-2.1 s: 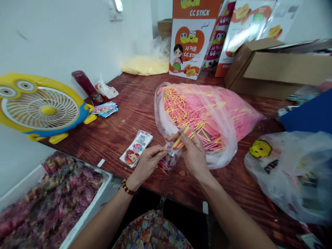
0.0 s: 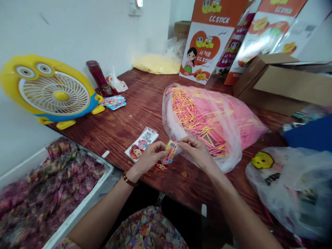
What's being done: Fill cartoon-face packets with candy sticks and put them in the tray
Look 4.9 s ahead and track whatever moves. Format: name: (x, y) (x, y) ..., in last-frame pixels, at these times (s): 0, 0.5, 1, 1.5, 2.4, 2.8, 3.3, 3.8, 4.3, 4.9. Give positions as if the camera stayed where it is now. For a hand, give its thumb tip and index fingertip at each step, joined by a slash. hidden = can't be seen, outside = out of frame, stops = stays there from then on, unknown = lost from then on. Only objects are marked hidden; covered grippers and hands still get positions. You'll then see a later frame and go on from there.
cartoon-face packet: (142, 144) (142, 144) (142, 144) (142, 144) (142, 144) (147, 143) (145, 144) (151, 149) (156, 157) (159, 159)
bunch of mostly pink candy sticks: hidden hidden hidden hidden hidden hidden (208, 137) (203, 140) (199, 142) (205, 140)
left hand: (172, 152)/(169, 152) (171, 158)/(167, 158) (164, 155)/(167, 145) (161, 151)/(163, 140) (146, 133)/(142, 129) (148, 134)/(146, 130) (146, 132)/(144, 133) (157, 133)/(153, 133) (162, 139)/(158, 139) (163, 141)/(159, 142)
right hand: (177, 143)/(178, 147) (178, 146)/(179, 151) (193, 139)/(190, 138) (212, 135)/(211, 134) (206, 139)/(204, 140) (205, 136)/(207, 138) (206, 133)/(204, 134) unknown

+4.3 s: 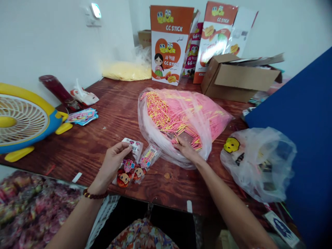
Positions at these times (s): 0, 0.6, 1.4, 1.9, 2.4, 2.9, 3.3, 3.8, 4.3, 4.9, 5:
cartoon-face packet: (127, 168) (131, 170) (139, 175) (120, 158) (127, 169) (137, 173) (145, 166) (145, 164) (140, 167) (141, 162) (143, 161)
bunch of mostly pink candy sticks: (176, 141) (180, 138) (153, 147) (155, 143) (151, 143) (153, 147) (163, 138) (155, 147) (143, 163) hidden hidden
left hand: (135, 147)/(133, 148) (136, 149)/(134, 151) (148, 156)/(147, 161) (122, 144)/(125, 141) (136, 152)/(136, 152) (145, 158)/(144, 164) (146, 158)/(145, 164) (148, 156)/(150, 158) (146, 150)/(149, 151) (141, 149)/(145, 148) (144, 152)/(146, 150)
right hand: (174, 144)/(175, 145) (176, 141)/(176, 140) (152, 149)/(152, 153) (154, 145)/(155, 148) (150, 146)/(150, 147) (151, 149)/(155, 153) (162, 133)/(161, 132) (153, 145)/(150, 144) (150, 152)/(144, 142) (151, 149)/(153, 153) (152, 147)/(153, 152)

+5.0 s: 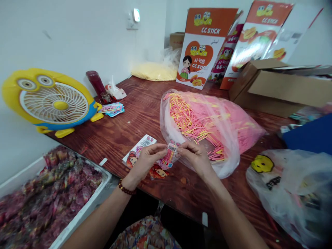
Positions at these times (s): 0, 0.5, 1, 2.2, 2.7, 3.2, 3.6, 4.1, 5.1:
cartoon-face packet: (166, 160) (164, 161) (161, 166) (167, 161) stops
cartoon-face packet: (139, 151) (139, 151) (139, 151) (139, 151) (139, 151) (139, 151) (139, 151) (149, 148) (162, 164)
bunch of pink and yellow candy sticks: hidden hidden hidden hidden hidden hidden hidden (207, 143) (186, 140)
left hand: (169, 152)/(170, 150) (170, 158)/(167, 160) (165, 171)/(165, 169) (150, 151)/(151, 144) (141, 145)/(139, 138) (143, 146)/(141, 140) (145, 144)/(141, 139) (145, 143)/(142, 139) (166, 151)/(162, 153)
right hand: (177, 149)/(177, 153) (172, 148)/(174, 150) (171, 158)/(172, 163) (213, 138)/(212, 138) unknown

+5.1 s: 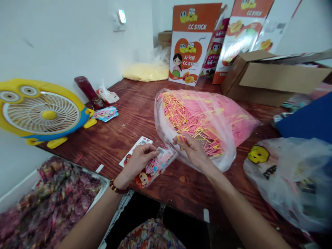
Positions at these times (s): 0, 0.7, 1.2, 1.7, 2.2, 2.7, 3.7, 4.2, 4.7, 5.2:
cartoon-face packet: (149, 169) (156, 169) (157, 170) (157, 171) (160, 175) (161, 169) (159, 164) (165, 161) (158, 164) (158, 164)
bunch of pink and yellow candy sticks: (181, 139) (179, 139) (179, 140) (179, 141) (178, 142) (170, 148) hidden hidden hidden hidden
left hand: (161, 152)/(158, 154) (163, 156)/(162, 162) (165, 155)/(164, 163) (167, 155)/(164, 164) (167, 157)/(168, 162) (167, 154)/(168, 156) (161, 150)/(163, 154) (163, 154)/(164, 151) (140, 145)/(136, 139) (142, 146)/(138, 143)
right hand: (177, 140)/(177, 143) (175, 140)/(175, 142) (179, 136)/(177, 133) (176, 137)/(175, 135) (174, 140)/(171, 140) (173, 144)/(169, 133) (176, 148)/(176, 151) (218, 143)/(215, 144) (216, 142)/(214, 143) (211, 137)/(211, 141)

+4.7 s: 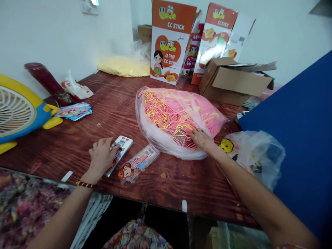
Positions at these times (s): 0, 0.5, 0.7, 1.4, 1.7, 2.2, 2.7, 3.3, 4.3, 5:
cartoon-face packet: (119, 152) (119, 152) (119, 152) (112, 153) (111, 153) (109, 153) (106, 153) (102, 152) (126, 163) (136, 171)
bunch of pink and yellow candy sticks: hidden hidden hidden hidden (186, 132) (180, 139) (179, 138) (177, 138) (164, 137) (163, 141)
right hand: (193, 138)/(192, 139) (189, 133)/(189, 137) (185, 130)/(188, 132) (179, 130)/(182, 133) (181, 127)/(182, 130) (175, 136)/(174, 137) (176, 134)/(178, 140) (174, 135)/(178, 142) (161, 135)/(159, 137) (159, 136)/(157, 138)

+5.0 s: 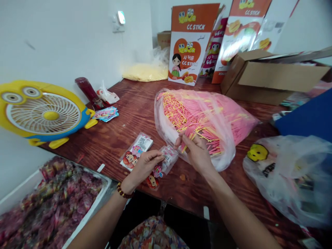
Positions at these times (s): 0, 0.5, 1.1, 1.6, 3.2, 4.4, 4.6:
cartoon-face packet: (160, 168) (163, 166) (162, 163) (158, 160) (157, 163) stops
bunch of pink and yellow candy sticks: (185, 142) (177, 145) (165, 158) hidden hidden hidden hidden
left hand: (166, 157)/(164, 164) (166, 155)/(167, 160) (166, 151)/(168, 151) (159, 147)/(162, 146) (150, 152)/(149, 143) (137, 139)/(136, 141) (137, 139)/(136, 139)
right hand: (181, 137)/(179, 139) (173, 143)/(169, 143) (170, 149)/(166, 140) (170, 145)/(171, 147) (211, 137)/(210, 135) (203, 131)/(204, 134) (202, 132)/(200, 133)

